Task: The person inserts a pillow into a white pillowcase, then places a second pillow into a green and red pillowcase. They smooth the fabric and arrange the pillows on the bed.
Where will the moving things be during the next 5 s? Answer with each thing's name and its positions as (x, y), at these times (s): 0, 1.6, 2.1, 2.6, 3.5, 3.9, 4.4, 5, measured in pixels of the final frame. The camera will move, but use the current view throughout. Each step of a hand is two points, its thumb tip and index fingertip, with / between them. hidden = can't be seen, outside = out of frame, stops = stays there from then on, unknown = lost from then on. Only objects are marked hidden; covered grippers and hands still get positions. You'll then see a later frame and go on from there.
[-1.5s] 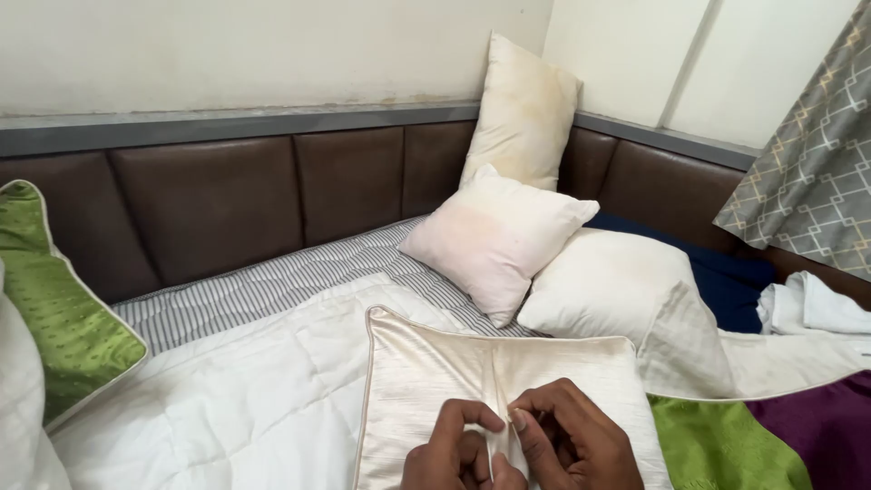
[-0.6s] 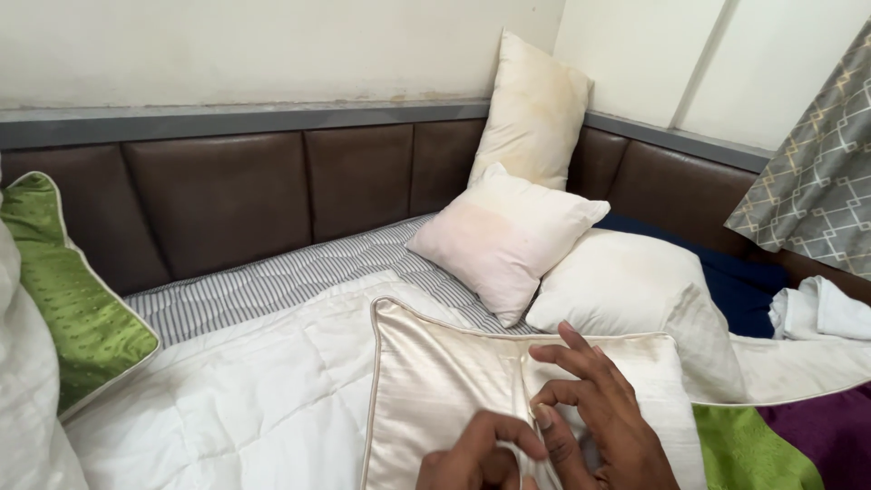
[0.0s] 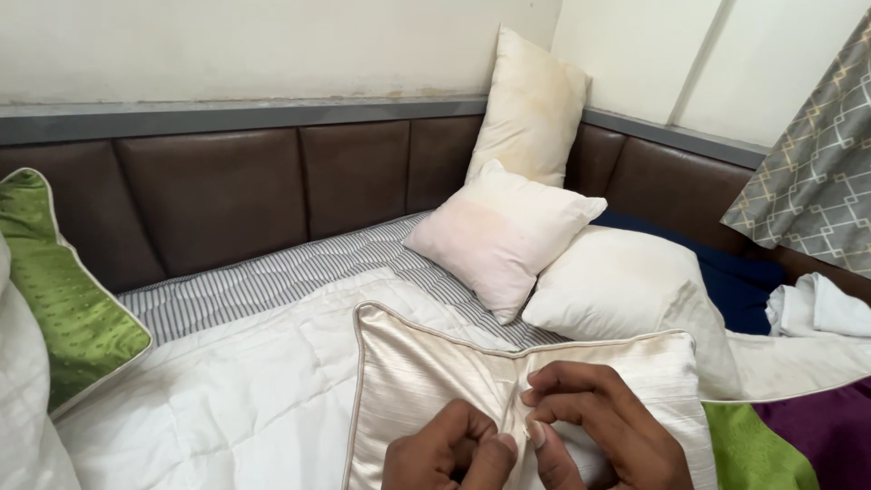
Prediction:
cream satin pillowcase with green and red front: (517, 415) (494, 412) (529, 407) (524, 385) (535, 395) (521, 360) (514, 388) (513, 441)
white pillow insert: hidden (486, 447) (505, 445) (538, 385) (527, 406) (535, 404) (536, 403) (520, 397)
left hand: (501, 439)/(490, 450) (467, 405)/(452, 387) (442, 422)/(365, 378) unknown
right hand: (534, 422)/(536, 421) (520, 460)/(520, 395) unknown

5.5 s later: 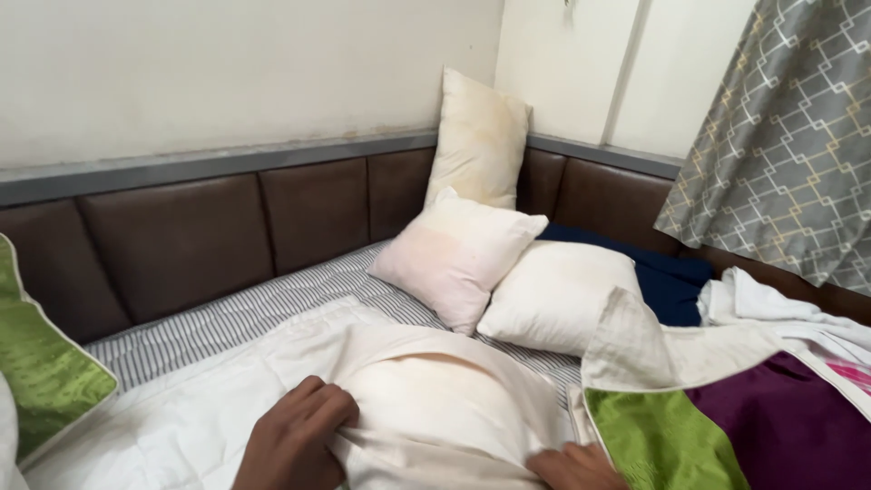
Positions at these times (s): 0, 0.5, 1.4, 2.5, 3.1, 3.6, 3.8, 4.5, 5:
cream satin pillowcase with green and red front: (442, 436) (507, 431) (496, 443) (493, 439) (481, 422) (483, 443) (484, 444) (467, 425) (454, 448)
white pillow insert: (435, 402) (501, 367) (503, 378) (486, 370) (488, 349) (483, 375) (478, 376) (475, 351) (481, 373)
left hand: (324, 439)/(342, 420) (433, 444)/(439, 388) (425, 441)/(422, 397) (406, 442)/(412, 384) (374, 407)/(401, 362) (400, 433)/(403, 401) (424, 444)/(404, 404) (362, 396)/(383, 371) (381, 386)/(367, 381)
right hand: (540, 485)/(540, 462) (606, 418)/(615, 418) (597, 439)/(612, 442) (592, 468)/(591, 445) (565, 445)/(588, 421) (576, 452)/(580, 430) (581, 450)/(588, 431) (568, 447)/(569, 399) (571, 458)/(582, 423)

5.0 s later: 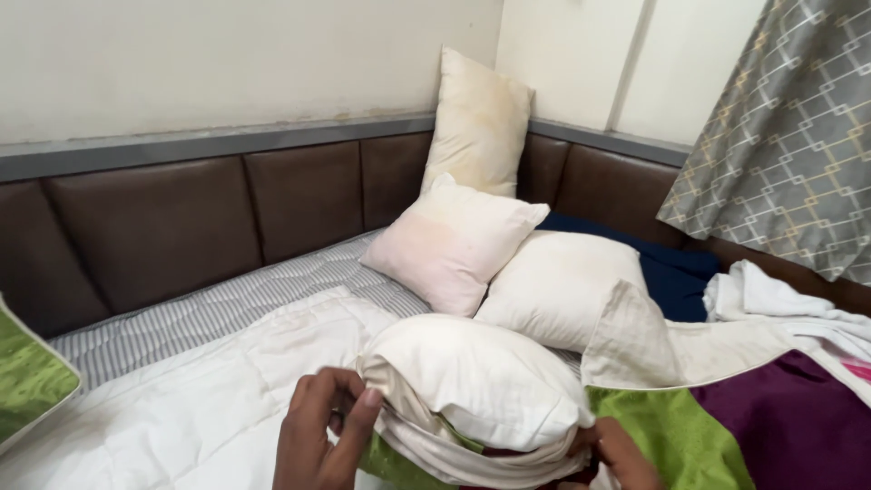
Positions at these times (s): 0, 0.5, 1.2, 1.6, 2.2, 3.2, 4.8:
cream satin pillowcase with green and red front: (456, 460) (448, 470) (454, 480) (452, 481) (427, 417) (502, 395) (512, 407)
white pillow insert: (483, 381) (481, 393) (480, 405) (486, 408) (520, 408) (426, 430) (419, 439)
left hand: (378, 398)/(364, 392) (381, 426)/(374, 411) (399, 448)/(386, 426) (422, 436)/(394, 432) (410, 425)/(411, 427) (368, 454)/(334, 428) (407, 431)/(376, 386)
right hand: (575, 467)/(587, 430) (567, 393)/(585, 403) (553, 410)/(570, 401) (562, 397)/(575, 404) (574, 389)/(581, 399) (453, 471)/(450, 455) outside

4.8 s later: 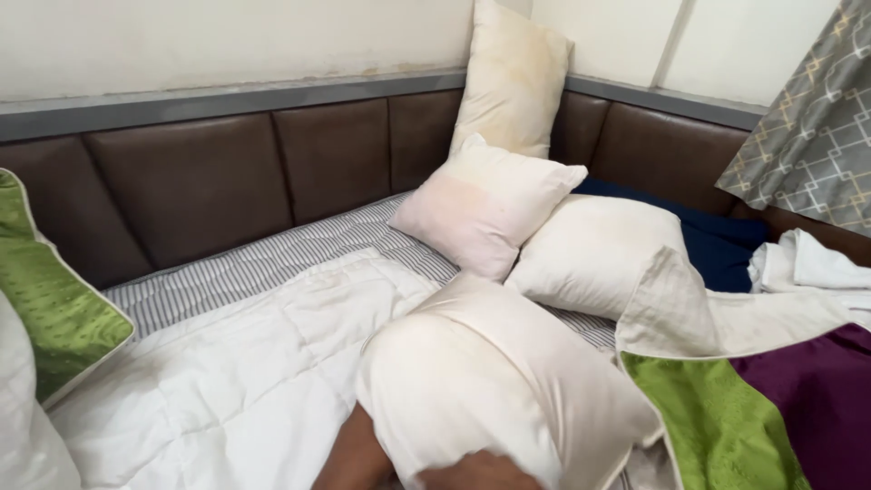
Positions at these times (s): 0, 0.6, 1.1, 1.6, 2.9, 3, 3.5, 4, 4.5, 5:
cream satin pillowcase with green and red front: (551, 374) (541, 353) (550, 346) (513, 324) (495, 347) (494, 344) (514, 354) (527, 373) (511, 375) (529, 369)
white pillow insert: (449, 402) (441, 386) (454, 374) (473, 391) (514, 424) (515, 419) (498, 425) (492, 441) (478, 457) (514, 461)
left hand: (443, 393)/(409, 348) (441, 402)/(385, 394) (463, 430)/(409, 384) (442, 420)/(423, 401) (416, 390)/(402, 407) (388, 380)/(373, 401) (406, 377)/(401, 405) (388, 390)/(377, 397) outside/(572, 481) outside/(551, 465)
right hand: outside/(492, 474) (489, 471)/(503, 388) (512, 429)/(539, 371) (549, 430)/(573, 362) (518, 443)/(498, 399) (564, 421)/(552, 382) (459, 453)/(463, 409) (451, 482)/(442, 468) (602, 482)/(599, 396) (627, 451)/(632, 402)

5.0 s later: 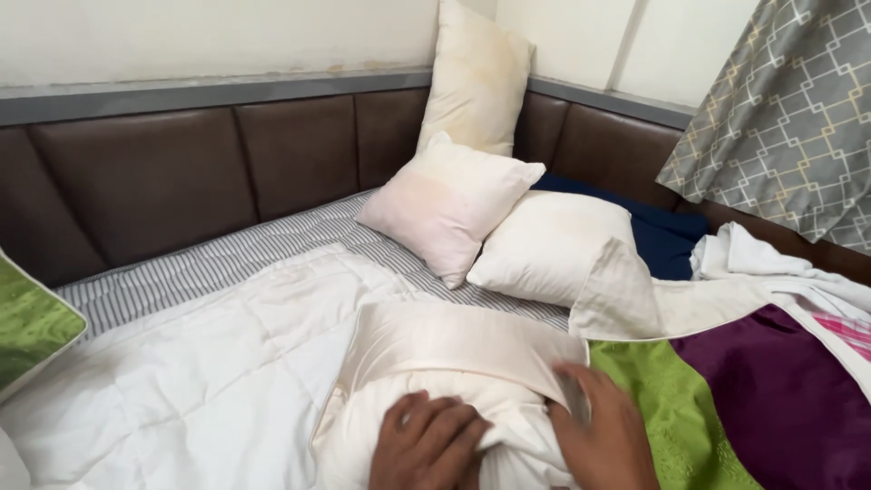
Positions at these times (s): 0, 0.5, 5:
cream satin pillowcase with green and red front: (470, 343) (470, 328) (453, 324)
white pillow insert: (449, 422) (471, 432) (457, 393)
left hand: (474, 447)/(480, 422) (496, 437)/(490, 419) (374, 383)/(330, 366)
right hand: (555, 408)/(559, 365) (576, 416)/(571, 393) (462, 427)/(462, 378)

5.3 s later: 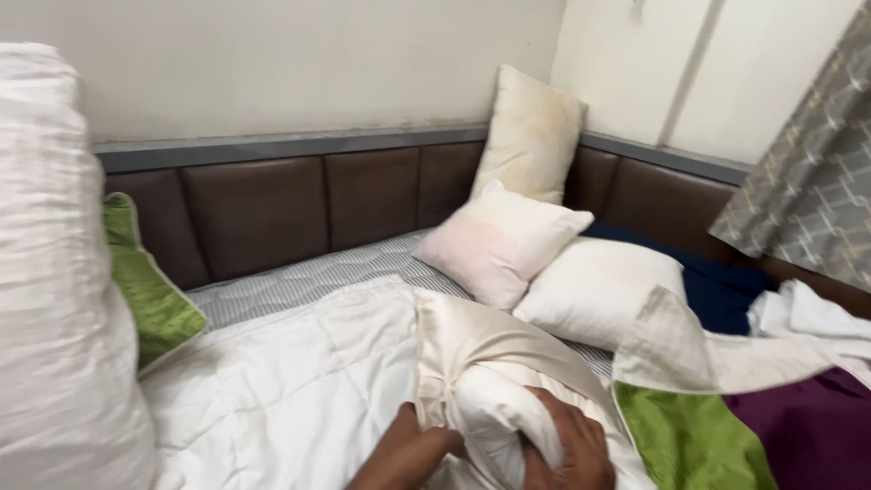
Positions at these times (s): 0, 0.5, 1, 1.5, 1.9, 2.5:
cream satin pillowcase with green and red front: (497, 340) (502, 348) (525, 374) (510, 368) (528, 362) (522, 364)
white pillow insert: (514, 422) (510, 429) (489, 453) (470, 442) (481, 440) (459, 440)
left hand: (458, 431)/(432, 404) (445, 422)/(428, 393) (409, 412)/(391, 390) (575, 481)/(578, 475) outside/(575, 465) (531, 481)/(551, 443)
right hand: (529, 439)/(532, 385) (499, 474)/(496, 404) (446, 467)/(449, 482) (607, 467)/(581, 422) (613, 431)/(618, 425) (588, 471)/(605, 435)

